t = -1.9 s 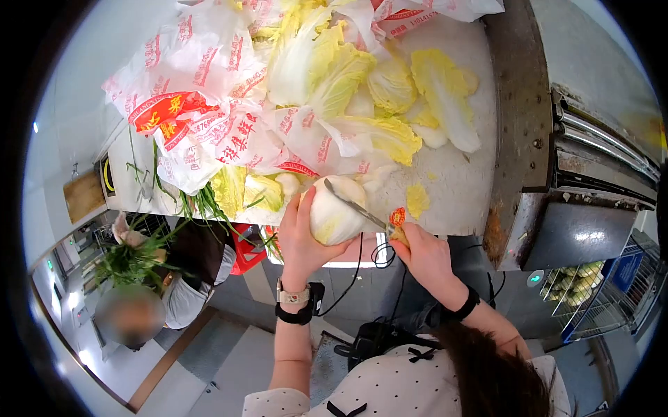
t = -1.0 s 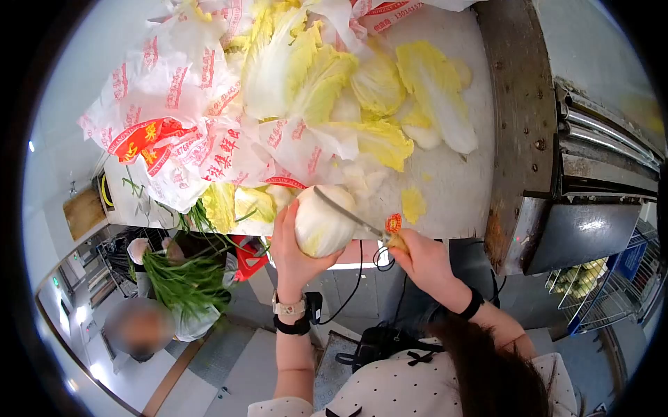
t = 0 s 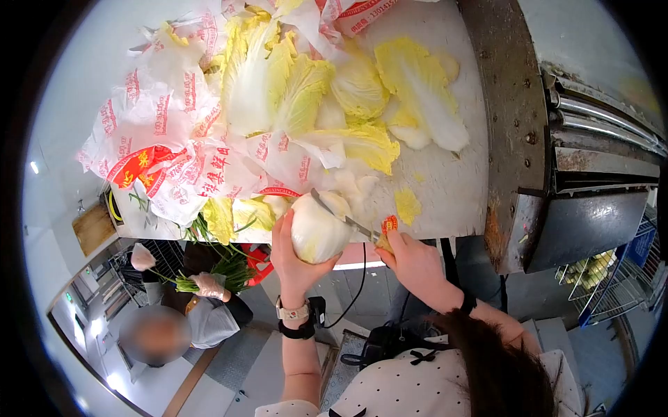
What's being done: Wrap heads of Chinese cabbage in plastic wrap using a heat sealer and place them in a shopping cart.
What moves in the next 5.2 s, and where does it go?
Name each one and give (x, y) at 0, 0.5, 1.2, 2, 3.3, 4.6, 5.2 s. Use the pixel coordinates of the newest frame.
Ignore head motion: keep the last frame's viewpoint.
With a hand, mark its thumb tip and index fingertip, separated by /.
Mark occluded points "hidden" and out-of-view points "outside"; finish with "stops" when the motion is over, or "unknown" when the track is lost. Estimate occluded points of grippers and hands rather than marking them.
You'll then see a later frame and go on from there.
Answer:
trimmed head of Chinese cabbage: (319, 226) (317, 227) (319, 230) (304, 232) (250, 350) hidden hidden
curved knife with wooden handle: (359, 227) (355, 218) (347, 203) (362, 213) (407, 90) stops
left hand: (334, 249)/(291, 212) (335, 247)/(291, 211) (332, 253)/(292, 213) (321, 260)/(272, 219) outside/(225, 408) unknown
right hand: (378, 251)/(394, 243) (369, 236)/(385, 229) (361, 219)/(377, 213) (382, 233)/(394, 223) (417, 379)/(411, 336) (641, 287)/(639, 266) unknown

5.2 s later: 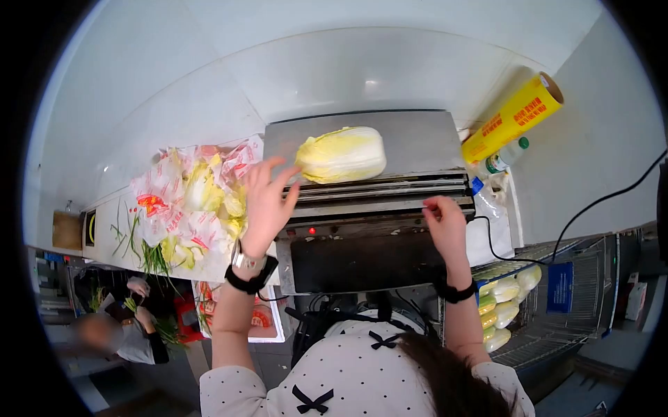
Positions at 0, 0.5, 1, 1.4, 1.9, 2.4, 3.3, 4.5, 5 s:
sheet of clear plastic wrap: hidden (349, 191) (342, 191) (338, 193) (339, 193) (331, 194) (349, 195) (343, 188) (333, 193)
left hand: (294, 184)/(296, 165) (283, 199)/(283, 194) (276, 204)/(272, 199) (275, 205)/(271, 200) (279, 205)/(275, 200) (273, 209)/(269, 203) (273, 209)/(270, 202) (284, 200)/(282, 191) (273, 208)/(271, 200)
right hand: (427, 210)/(429, 205) (421, 187)/(423, 183) (407, 183)/(409, 181) (410, 184)/(411, 182) (405, 183)/(409, 180) (396, 187)/(400, 185) (431, 179)/(429, 164) (411, 189)/(406, 177) (406, 181)/(404, 177)

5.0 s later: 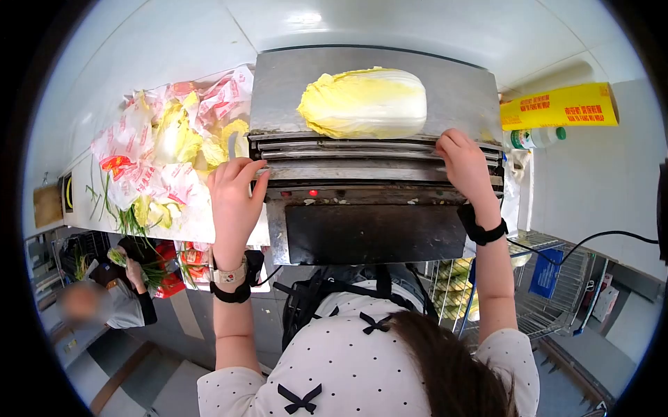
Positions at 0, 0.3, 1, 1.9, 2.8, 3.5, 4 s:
sheet of clear plastic wrap: (352, 156) (354, 153) (365, 150) (366, 151) (368, 187) (366, 266) (364, 117)
left hand: (266, 174)/(262, 163) (270, 168)/(268, 158) (290, 157)/(293, 151) (296, 151)/(298, 141) (269, 223)/(274, 209) (256, 312)/(250, 309) (198, 97)/(197, 84)
right hand: (444, 151)/(443, 147) (444, 157)/(442, 152) (446, 155)/(446, 151) (446, 150)/(447, 149) (477, 209)/(477, 207) (497, 282)/(502, 287) (537, 95)/(537, 95)

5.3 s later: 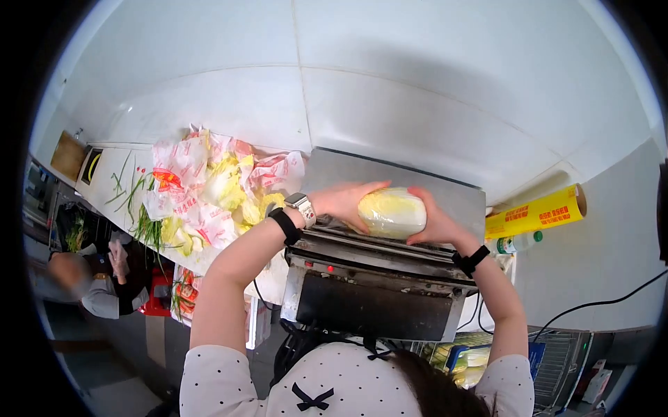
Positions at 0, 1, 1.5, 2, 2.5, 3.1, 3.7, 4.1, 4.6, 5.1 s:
trimmed head of Chinese cabbage: (392, 213) (375, 302) (371, 303) (349, 355) (344, 393) (380, 410) (374, 410) (352, 414) (319, 409) (316, 403)
sheet of clear plastic wrap: (392, 216) (378, 296) (374, 298) (351, 355) (345, 394) (372, 416) outside outside (304, 414) (300, 410)
left hand: (365, 231)/(388, 181) (371, 286)/(374, 293) (367, 279)/(371, 304) (351, 334)/(346, 350) (346, 390)/(342, 383) (339, 416)/(335, 405) outside outside (275, 401)/(275, 403) (265, 396)/(263, 394)
right hand: (409, 239)/(409, 190) (415, 307)/(415, 286) (417, 294)/(416, 286) (392, 362)/(376, 351) (367, 349)/(353, 364) (391, 414)/(364, 387) outside/(362, 386) outside/(338, 390) outside/(310, 388) outside/(309, 380)

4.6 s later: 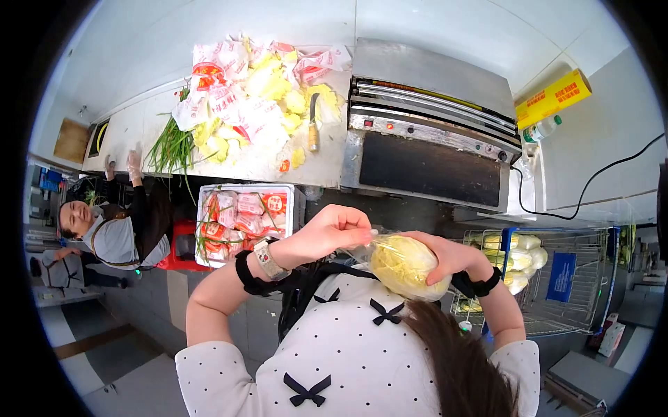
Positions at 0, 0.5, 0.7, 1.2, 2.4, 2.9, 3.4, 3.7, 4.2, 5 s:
trimmed head of Chinese cabbage: (409, 267) (404, 260) (412, 254) (431, 254) (447, 255) (417, 262) (397, 264) (380, 252) (318, 160) (257, 279)
sheet of clear plastic wrap: (401, 262) (396, 254) (404, 248) (425, 246) (447, 253) (417, 262) (401, 263) (389, 246) (319, 150) (253, 276)
left hand: (371, 235)/(368, 243) (359, 225)/(353, 229) (374, 208)/(366, 205) (413, 194)/(383, 198) (460, 192)/(433, 215) (431, 232)/(420, 240) (404, 263)/(419, 216) (378, 260)/(394, 225) (276, 178)/(309, 127) (233, 298)/(249, 248)
right hand: (423, 287)/(395, 237) (419, 273)/(392, 229) (425, 263)/(398, 223) (449, 262)/(421, 224) (472, 250)/(449, 212) (414, 257)/(409, 209) (416, 207)/(398, 200) (489, 195)/(480, 178) (409, 222)/(410, 212) (270, 255)/(258, 246)

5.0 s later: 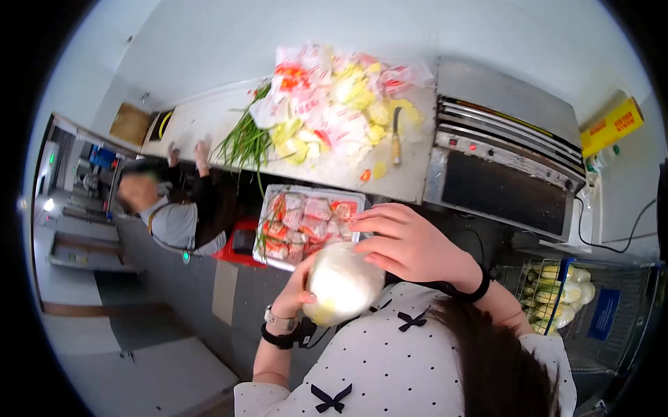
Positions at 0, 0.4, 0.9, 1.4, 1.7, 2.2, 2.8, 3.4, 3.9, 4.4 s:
trimmed head of Chinese cabbage: (343, 283) (351, 296) (360, 294) (359, 286) (357, 282) (364, 283) (367, 292) (395, 292) stops
sheet of clear plastic wrap: (345, 278) (353, 287) (371, 270) (366, 268) (367, 262) (370, 264) (370, 286) (416, 262) (413, 253) (393, 276)
left hand: (318, 298)/(335, 251) (325, 311)/(349, 263) (330, 303)/(359, 263) (330, 286)/(352, 257) (326, 279)/(350, 253) (341, 287)/(359, 253) (357, 277)/(374, 232) (398, 302)/(416, 261) (405, 274)/(418, 252) (396, 256)/(404, 248)
right hand: (373, 259)/(364, 249) (384, 276)/(393, 266) (385, 205)/(384, 203) (389, 251)/(392, 245) (390, 240)/(392, 236) (383, 216)/(389, 207) (385, 271)/(386, 263) (422, 182)/(436, 177) (404, 173)/(411, 166) (377, 202)/(382, 197)

